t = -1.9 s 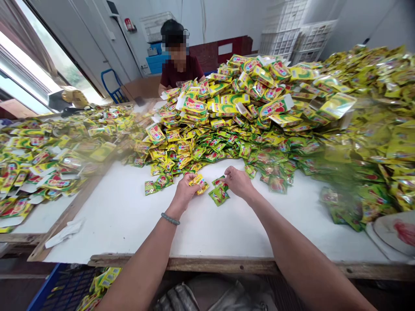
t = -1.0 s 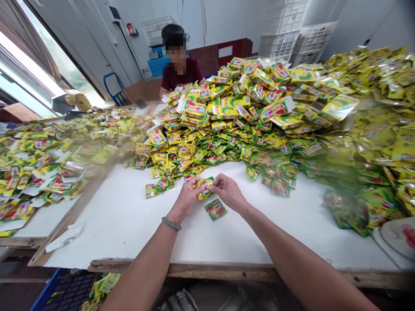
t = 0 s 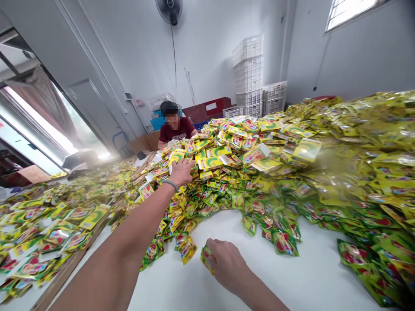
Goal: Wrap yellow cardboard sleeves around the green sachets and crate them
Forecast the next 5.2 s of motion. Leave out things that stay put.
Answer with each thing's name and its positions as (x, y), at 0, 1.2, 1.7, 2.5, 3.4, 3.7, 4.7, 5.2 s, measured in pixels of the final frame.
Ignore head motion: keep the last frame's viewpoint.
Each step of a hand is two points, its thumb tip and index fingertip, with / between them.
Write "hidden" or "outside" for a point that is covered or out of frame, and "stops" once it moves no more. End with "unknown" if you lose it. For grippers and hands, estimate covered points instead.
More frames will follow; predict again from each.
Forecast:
yellow cardboard sleeve: (176, 160) (190, 254) (199, 271) (200, 271) (201, 270) (199, 275) (194, 263) (196, 271)
green sachet: (208, 257) hidden (214, 236) (211, 237) (205, 239) hidden hidden hidden
left hand: (189, 175)/(195, 162) (196, 241)/(184, 233) (207, 255)/(199, 243) (211, 268)/(210, 241) (207, 255)/(207, 244) (206, 259)/(208, 245) (196, 245)/(193, 237) (200, 249)/(192, 237)

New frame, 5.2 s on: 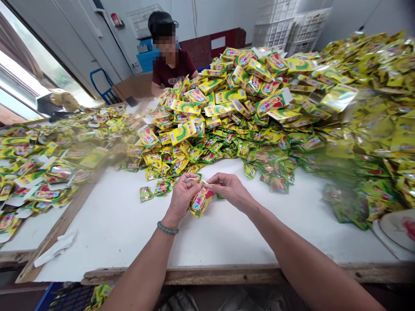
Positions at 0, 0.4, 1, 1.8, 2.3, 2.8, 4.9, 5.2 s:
yellow cardboard sleeve: hidden hidden hidden hidden hidden hidden (170, 145) (170, 156)
green sachet: (223, 193) (223, 193) (223, 193) (214, 185) (212, 185) (206, 189) (225, 170) (235, 165)
small yellow-green sachet: hidden hidden hidden (193, 179) (196, 182) (196, 188) hidden hidden
left hand: (206, 184)/(196, 177) (207, 184)/(200, 178) (201, 179)/(198, 173) (177, 190)/(170, 202) (204, 187)/(197, 182) (204, 186)/(199, 184) (177, 150)/(170, 151) (185, 160)/(183, 159)
right hand: (205, 184)/(206, 186) (208, 184)/(208, 184) (208, 179)/(201, 181) (213, 187)/(215, 183) (208, 187)/(209, 184) (203, 192)/(207, 178) (217, 170)/(216, 167) (229, 162)/(229, 159)

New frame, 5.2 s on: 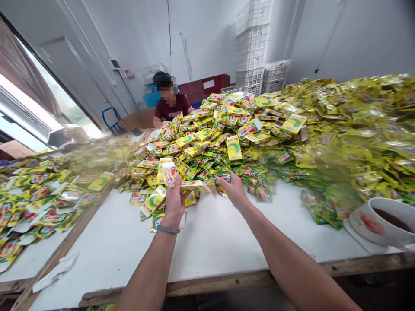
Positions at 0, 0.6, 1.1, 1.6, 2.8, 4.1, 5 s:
yellow cardboard sleeve: (192, 185) (179, 189) (198, 203) (204, 203) (203, 203) (202, 207) (199, 195)
green sachet: (222, 179) (202, 200) (216, 183) (217, 186) (212, 185) hidden hidden
left hand: (182, 177)/(180, 177) (171, 179)/(162, 181) (197, 196)/(195, 190) (208, 200)/(207, 196) (209, 200)/(208, 195) (208, 197)/(208, 196) (200, 188)/(194, 181)
right hand: (217, 176)/(219, 175) (198, 195)/(202, 194) (211, 184)/(210, 180) (213, 188)/(212, 186) (211, 189)/(209, 182) (205, 193)/(203, 195) (203, 189)/(204, 185)

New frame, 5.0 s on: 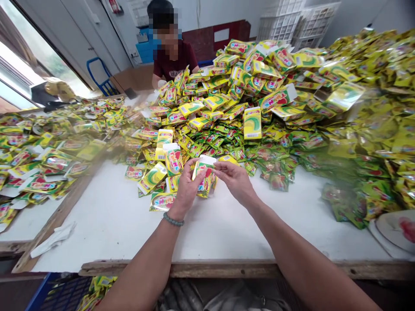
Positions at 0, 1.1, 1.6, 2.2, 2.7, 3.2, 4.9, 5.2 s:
yellow cardboard sleeve: (204, 177) (206, 190) (206, 188) (204, 184) (201, 183) (202, 183) (141, 232) hidden
yellow cardboard sleeve: (227, 162) (227, 162) (227, 162) (227, 162) (227, 162) (227, 162) (229, 163) (210, 182)
left hand: (207, 170)/(200, 160) (208, 172)/(198, 167) (208, 172)/(198, 168) (204, 170)/(197, 166) (201, 167)/(195, 163) (203, 169)/(198, 163) (172, 197)/(166, 187) unknown
right hand: (211, 171)/(211, 166) (209, 175)/(212, 177) (214, 173)/(210, 173) (215, 172)/(214, 173) (213, 173)/(209, 179) (216, 172)/(209, 170) (226, 167)/(230, 156) (209, 192)/(207, 173)

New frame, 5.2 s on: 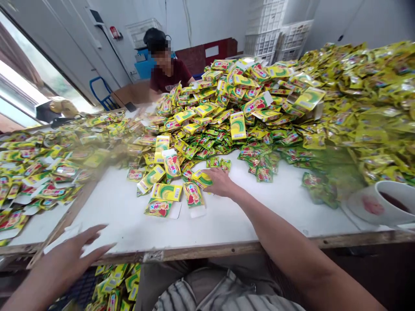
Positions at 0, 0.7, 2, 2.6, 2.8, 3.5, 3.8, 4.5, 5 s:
yellow cardboard sleeve: (204, 179) (210, 177) (191, 174) (186, 172) (185, 171) (187, 171) (198, 177) (198, 190) (175, 179)
green sachet: hidden hidden (221, 177) (215, 185) (209, 179) (206, 173) (212, 160) (209, 175) hidden
right hand: (204, 188)/(201, 171) (206, 170)/(206, 157) (222, 165)/(224, 161) (214, 183)/(221, 181) (206, 179)/(210, 175) (200, 173)/(207, 174) (207, 163)/(212, 163) (206, 176)/(205, 177) (195, 159)/(195, 162)

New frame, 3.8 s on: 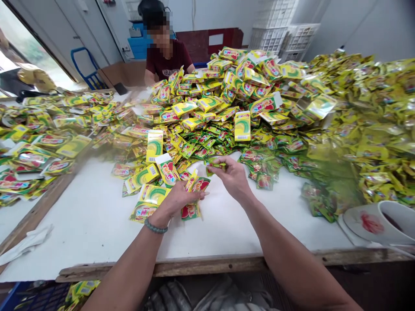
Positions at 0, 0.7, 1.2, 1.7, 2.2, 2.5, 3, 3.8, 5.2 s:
yellow cardboard sleeve: (198, 182) (199, 199) (176, 184) (182, 183) (190, 192) (197, 193) (179, 182) hidden (194, 192)
green sachet: (215, 164) (210, 180) hidden hidden hidden hidden hidden hidden hidden
small yellow sachet: hidden hidden hidden hidden (206, 181) (206, 183) (207, 187) (213, 162) hidden
left hand: (209, 192)/(202, 192) (208, 192)/(210, 188) (182, 170)/(182, 165) (183, 171)/(185, 170) (198, 180)/(199, 180) (205, 187)/(203, 186) (182, 169)/(179, 170) unknown
right hand: (210, 167)/(214, 167) (206, 181)/(205, 181) (194, 160)/(193, 162) (193, 178)/(191, 177) (208, 165)/(209, 165) (199, 172)/(208, 175) (217, 192)/(204, 183) (212, 164)/(217, 157) (200, 176)/(201, 182)

